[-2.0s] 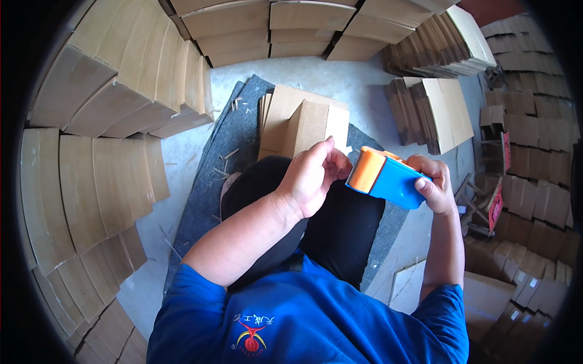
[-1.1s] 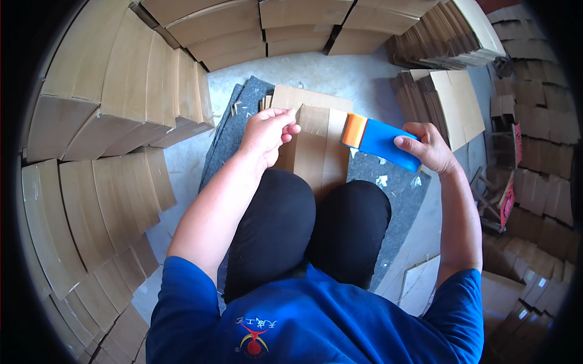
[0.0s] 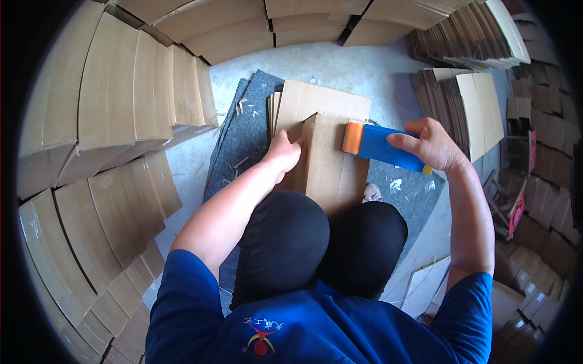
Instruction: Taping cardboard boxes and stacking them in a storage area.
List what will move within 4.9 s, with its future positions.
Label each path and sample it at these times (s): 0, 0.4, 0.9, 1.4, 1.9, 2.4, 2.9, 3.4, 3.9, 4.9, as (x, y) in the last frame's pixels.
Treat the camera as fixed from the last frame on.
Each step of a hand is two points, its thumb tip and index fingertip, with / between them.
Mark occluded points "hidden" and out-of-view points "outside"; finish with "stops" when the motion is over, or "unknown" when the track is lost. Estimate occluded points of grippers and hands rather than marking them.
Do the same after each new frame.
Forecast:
blue and orange tape dispenser: (384, 146) (384, 146) (390, 149) (405, 153) (392, 156) (398, 154) (445, 263) (392, 241) (373, 223) (370, 221)
brown cardboard box: (332, 160) (337, 160) (335, 169) (336, 161) (327, 162) (331, 165) (331, 165) (331, 165) (331, 165) (338, 177)
left hand: (304, 134)/(289, 126) (328, 105)/(323, 98) (349, 122)/(332, 120) (349, 122)/(334, 121) (301, 85)/(313, 97) (282, 96)/(274, 91) (423, 240)/(432, 237) (305, 200)/(310, 199) (297, 186)/(296, 188) (331, 226)/(342, 198)
right hand: (389, 139)/(403, 145) (387, 140)/(399, 144) (399, 147)/(406, 152) (410, 150)/(419, 153) (365, 159)/(368, 131) (404, 154)/(413, 156) (463, 292)/(465, 247) (404, 250)/(408, 230) (383, 229)/(390, 219) (380, 226)/(384, 216)

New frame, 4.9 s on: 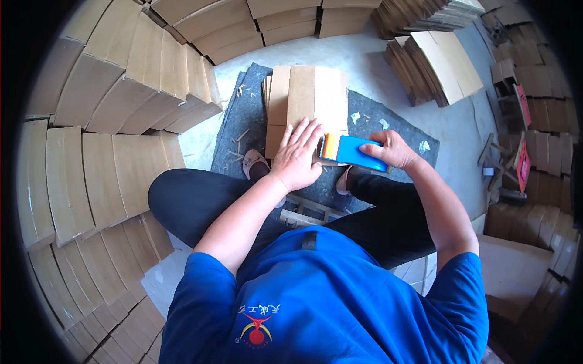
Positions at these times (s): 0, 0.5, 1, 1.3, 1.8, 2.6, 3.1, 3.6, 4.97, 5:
blue and orange tape dispenser: (354, 151) (393, 155) (362, 156) (356, 181) (348, 182) (402, 126) (361, 139) (352, 117) (334, 96) (334, 96)
left hand: (317, 158)/(321, 127) (324, 165)/(315, 128) (325, 165)/(316, 131) (324, 153)/(316, 129) (295, 77)/(280, 70) (280, 92)/(283, 98) (302, 102)/(326, 119) (274, 92)/(276, 94) (270, 94)/(270, 97) (270, 94)/(270, 97)
right hand: (362, 148)/(369, 149) (400, 150)/(406, 151) (345, 167)/(354, 147) (332, 189)/(330, 174) (340, 183)/(348, 169) (409, 126)/(418, 124) (369, 146)/(374, 130) (353, 115)/(366, 110) (294, 131)/(276, 115) (294, 131)/(277, 115)

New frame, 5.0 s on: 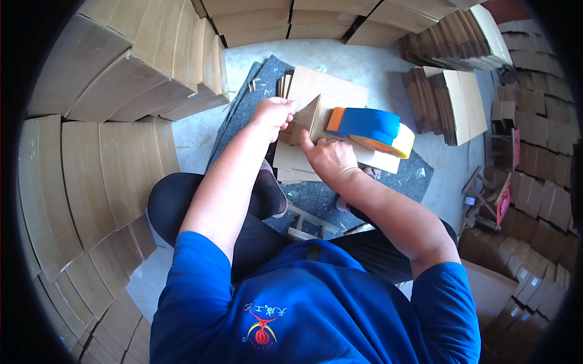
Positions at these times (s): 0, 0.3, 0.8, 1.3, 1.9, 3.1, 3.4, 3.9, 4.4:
blue and orange tape dispenser: (370, 127) (370, 127) (358, 122) (355, 121) (361, 132) (405, 160) (404, 161) (421, 175) (414, 175)
left hand: (297, 103)/(295, 105) (300, 106)/(298, 108) (309, 114)/(304, 109) (320, 108)/(308, 106) (314, 103)/(294, 96) (371, 132)/(373, 111) (369, 134)/(374, 116) (379, 146)/(382, 124) (386, 169)/(385, 125)
right hand: (320, 153)/(305, 132) (321, 152)/(310, 135) (363, 126)/(375, 103) (363, 125)/(373, 105) (368, 129)/(377, 126) (419, 161)/(418, 155) (421, 164)/(413, 156) (435, 177)/(428, 171) (426, 176)/(422, 170)

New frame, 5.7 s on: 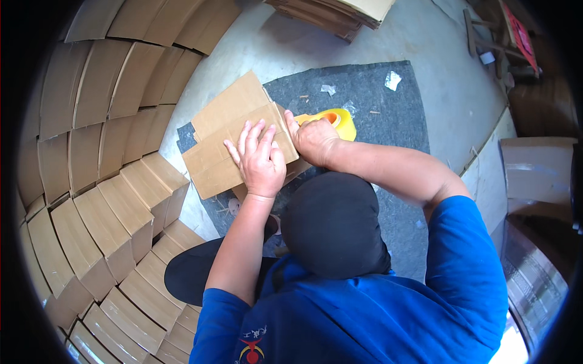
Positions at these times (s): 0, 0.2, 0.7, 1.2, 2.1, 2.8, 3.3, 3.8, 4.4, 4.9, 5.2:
blue and orange tape dispenser: (332, 125) (335, 125) (380, 123) (363, 120) stops
brown cardboard box: (240, 151) (243, 151) (247, 147) (250, 146) (255, 165) (265, 151) (230, 128) hidden hidden hidden hidden
left hand: (274, 148)/(275, 130) (276, 147)/(276, 131) (300, 158)/(286, 132) (231, 173)/(214, 155) (187, 175)/(179, 171) (236, 180)/(214, 173) (168, 177)/(155, 170) (186, 207)/(182, 193) (176, 143)/(179, 132) (168, 135)/(170, 125) (182, 136)/(185, 125)
right hand: (304, 139)/(289, 113) (313, 144)/(303, 128) (368, 138)/(365, 120) (278, 128)/(267, 100) (256, 72)/(265, 84) (310, 163)/(315, 152) (290, 114)/(289, 111) unknown

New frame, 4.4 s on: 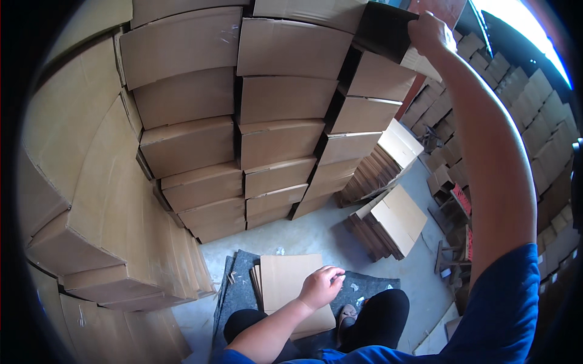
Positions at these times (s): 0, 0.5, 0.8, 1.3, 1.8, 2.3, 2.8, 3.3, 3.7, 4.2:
brown cardboard box: (293, 289) (293, 289) (293, 289) (293, 289) (293, 289) (293, 289) (298, 295) (292, 298) (289, 297) (306, 301)
left hand: (343, 278)/(343, 273) (333, 270)/(333, 265) (336, 275)/(336, 271) (337, 285)/(337, 280) (342, 292)/(340, 285) (347, 295)/(344, 289) (328, 305)/(327, 297) (278, 309)/(270, 304) (270, 325)/(261, 323) (314, 334)/(300, 317)
right hand: (416, 23)/(419, 24) (430, 43)/(429, 39) (421, 105)/(422, 104) (408, 82)/(399, 94) (384, 82)/(391, 93) (400, 103)/(405, 109) (317, 261)/(327, 256) (320, 316)/(328, 307) (319, 315)/(326, 309) (313, 284)/(311, 287)

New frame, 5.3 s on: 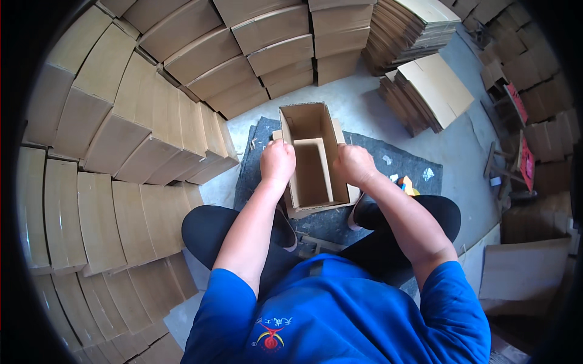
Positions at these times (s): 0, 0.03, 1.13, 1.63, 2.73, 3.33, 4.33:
left hand: (284, 145)/(283, 150) (285, 145)/(284, 149) (317, 141)/(313, 123) (305, 138)/(302, 111) (304, 152)/(281, 139) (320, 164)/(306, 143) (330, 212)/(325, 181)
right hand: (341, 159)/(342, 155) (340, 161)/(341, 156) (334, 162)/(338, 149) (333, 164)/(336, 151) (325, 165)/(328, 149) (320, 132)/(318, 126) (308, 130)/(308, 116)

